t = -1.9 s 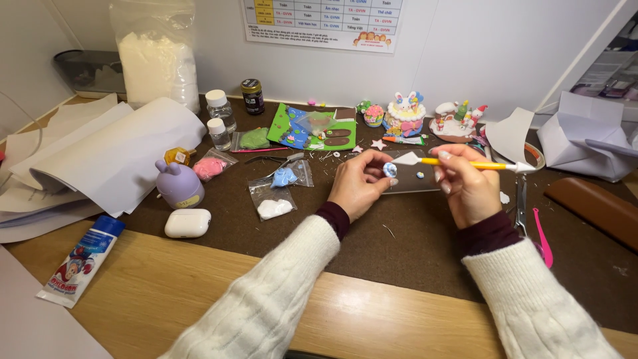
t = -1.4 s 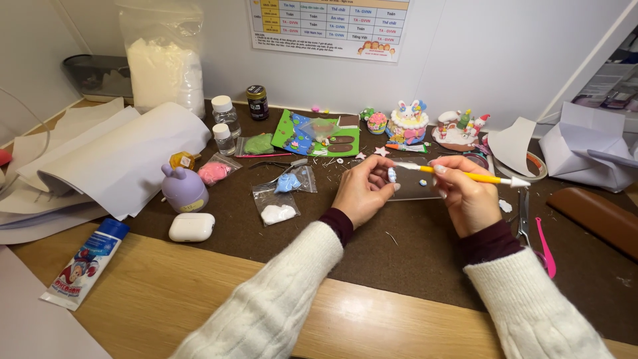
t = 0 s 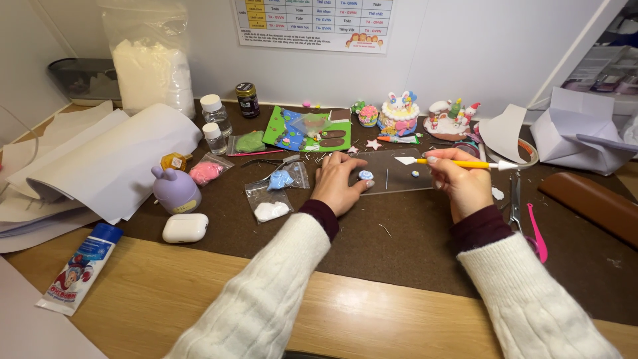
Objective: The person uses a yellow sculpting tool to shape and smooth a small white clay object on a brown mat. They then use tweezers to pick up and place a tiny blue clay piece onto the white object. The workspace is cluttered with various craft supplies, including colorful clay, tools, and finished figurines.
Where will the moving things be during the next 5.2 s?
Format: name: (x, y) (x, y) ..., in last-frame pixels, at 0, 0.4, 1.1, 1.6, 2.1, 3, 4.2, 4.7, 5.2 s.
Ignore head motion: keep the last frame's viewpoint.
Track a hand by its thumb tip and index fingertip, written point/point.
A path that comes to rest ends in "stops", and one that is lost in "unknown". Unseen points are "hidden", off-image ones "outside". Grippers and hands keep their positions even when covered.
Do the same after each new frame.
yellow sculpting tool with white tips: (457, 164) (452, 166) (447, 169) (452, 164) (454, 164) (455, 162) (437, 170) (428, 174) (432, 176)
blue and white swirl clay disc: (366, 176) (366, 177) (367, 166) (373, 163) (377, 163) (375, 165) (366, 178) stops
small clear bag of blue clay: (280, 179) (280, 179) (280, 179) (280, 179) (280, 179) (280, 179) (286, 187) (266, 192) (261, 195)
left hand: (369, 184)/(366, 167) (366, 187)/(360, 168) (367, 176)/(365, 161) (374, 173)/(372, 157) (378, 174)/(377, 157) (375, 175)/(376, 159) (292, 179)/(290, 165) (284, 177)/(279, 168) (276, 174)/(278, 172)
right hand: (430, 161)/(427, 155) (426, 166)/(425, 160) (421, 167)/(420, 162) (424, 157)/(423, 158) (424, 156)/(422, 155) (426, 153)/(425, 153) (409, 167)/(406, 167) (400, 173)/(398, 172) (402, 173)/(400, 172)

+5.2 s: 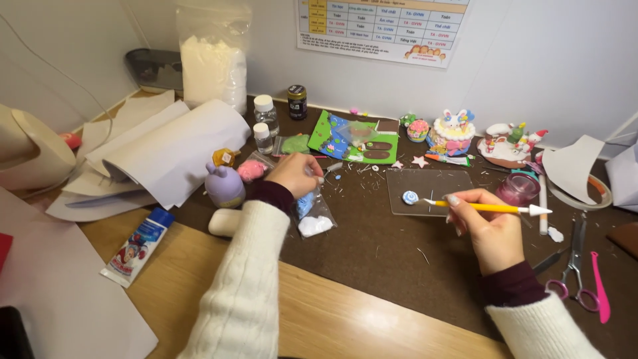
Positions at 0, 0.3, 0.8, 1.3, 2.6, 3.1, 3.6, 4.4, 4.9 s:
yellow sculpting tool with white tips: (483, 207) (482, 210) (504, 197) (513, 197) (462, 211) (469, 212) (470, 214) (479, 210) (482, 210)
larger pink and white clay star: (420, 161) (420, 161) (420, 161) (423, 163) (424, 202) (434, 202) (433, 196) (441, 194) (441, 192)
left hand: (318, 181)/(320, 179) (326, 169)/(321, 150) (368, 189)/(370, 180) (417, 156)/(416, 156) (417, 194)/(419, 178) (425, 196)/(426, 193) (422, 189)/(424, 188) (431, 200)/(430, 192) (429, 195)/(429, 191)
right hand: (450, 200)/(448, 198) (447, 202)/(446, 200) (473, 188)/(472, 187) (485, 185)/(482, 183) (434, 203)/(432, 198) (441, 200)/(438, 200) (441, 201)/(436, 201) (445, 198)/(444, 198) (450, 197)/(447, 196)

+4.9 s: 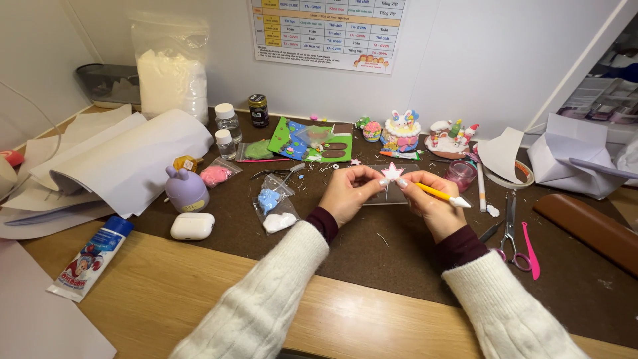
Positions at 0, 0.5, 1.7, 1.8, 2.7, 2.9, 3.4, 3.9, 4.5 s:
yellow sculpting tool with white tips: (430, 190) (430, 191) (551, 191) (549, 190) (525, 188) (523, 188) (452, 182) (398, 220) (398, 221)
larger pink and white clay star: (392, 175) (393, 172) (460, 163) (464, 165) stops
smaller pink and white clay star: (355, 162) (355, 162) (355, 162) (355, 162) (358, 163) (356, 163) (403, 157) (458, 149) (459, 130)
left hand: (385, 183)/(384, 179) (383, 179)/(385, 179) (445, 161)/(447, 165) (453, 163)/(452, 166) (357, 167)/(357, 164) (353, 166)/(353, 163) (405, 152)/(408, 146) (457, 162)/(463, 155) (452, 131)/(453, 133)
right hand: (401, 182)/(399, 182) (401, 182)/(399, 183) (547, 159)/(528, 161) (547, 159)/(526, 160) (511, 157)/(494, 159) (508, 156)/(489, 158) (432, 172)/(428, 168) (390, 211)/(394, 208) (392, 209)/(389, 208)

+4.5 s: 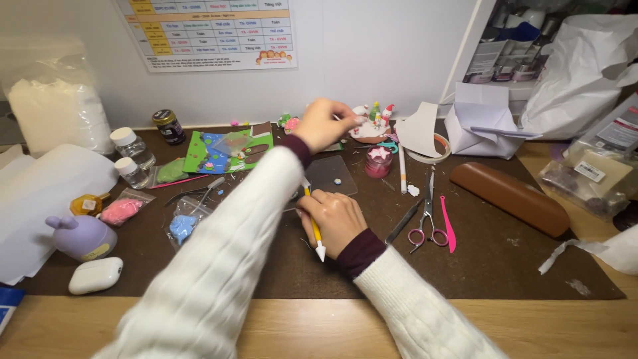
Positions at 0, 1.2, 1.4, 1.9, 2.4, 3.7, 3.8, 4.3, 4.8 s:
yellow sculpting tool with white tips: (314, 222) (344, 196) (342, 195) (323, 211) (323, 214) (348, 180) (347, 182) (347, 186) (331, 207)
left hand: (355, 121)/(358, 121) (287, 207)/(283, 187) (287, 208)/(286, 184) (287, 206)/(282, 180) (288, 206)/(281, 183) (285, 200)/(274, 177) stops
right hand: (306, 212)/(304, 211) (337, 179)/(325, 177) (333, 179)/(323, 176) (317, 211)/(313, 201) (316, 216)/(315, 203) (354, 179)/(351, 174) (351, 183)/(349, 178) (352, 191)/(354, 185) (333, 211)/(331, 197)

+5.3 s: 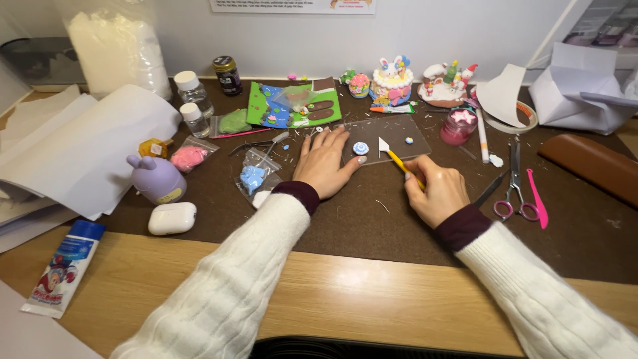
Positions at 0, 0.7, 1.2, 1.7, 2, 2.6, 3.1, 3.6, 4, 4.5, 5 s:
yellow sculpting tool with white tips: (409, 173) (406, 174) (411, 159) (401, 171) (410, 164) (404, 178) (402, 177) (415, 165) (418, 163) (420, 158) (425, 152)
left hand: (362, 157)/(346, 135) (363, 157)/(347, 134) (362, 157)/(347, 135) (362, 158)/(348, 136) (362, 158)/(347, 136) (362, 158)/(347, 136) (363, 158)/(348, 136) (363, 160)/(361, 140) (360, 158)/(363, 143) (355, 151)/(361, 134) (353, 153)/(352, 134)
right hand: (410, 178)/(406, 167) (408, 180)/(404, 170) (419, 171)/(417, 160) (408, 179)/(406, 170) (419, 176)/(415, 165) (412, 189)/(412, 180) (415, 187)/(409, 177) (424, 172)/(419, 160) (426, 169)/(421, 158) (430, 165)/(423, 155) (435, 157)/(426, 144)

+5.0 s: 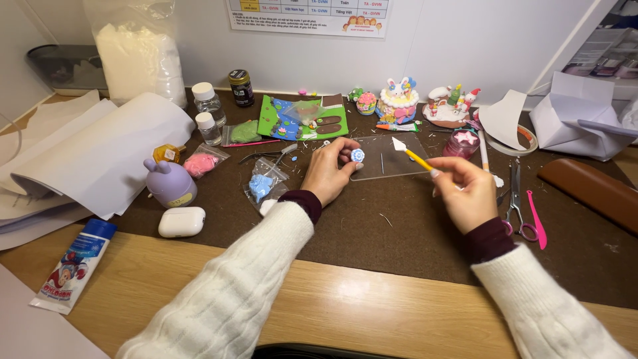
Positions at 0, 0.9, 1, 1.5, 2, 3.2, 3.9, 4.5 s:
yellow sculpting tool with white tips: (430, 169) (406, 219) stops
blue and white swirl clay disc: (357, 156) (358, 155) (360, 158) (343, 140) (348, 147) stops
dark metal tweezers: (490, 208) (489, 211) (489, 212) (468, 187) (433, 128) (432, 145) (409, 156) (411, 157)
left hand: (359, 167)/(359, 148) (361, 157)/(360, 155) (363, 157)/(362, 159) (338, 132)/(347, 140) (344, 141)/(350, 136) (351, 145)/(353, 139) stops
right hand: (438, 174)/(430, 162) (520, 205)/(497, 194) (512, 209)/(489, 197) (485, 198)/(488, 186) (429, 140)/(429, 124) (410, 145)/(410, 141) (395, 159)/(395, 154) (395, 160)/(392, 154)

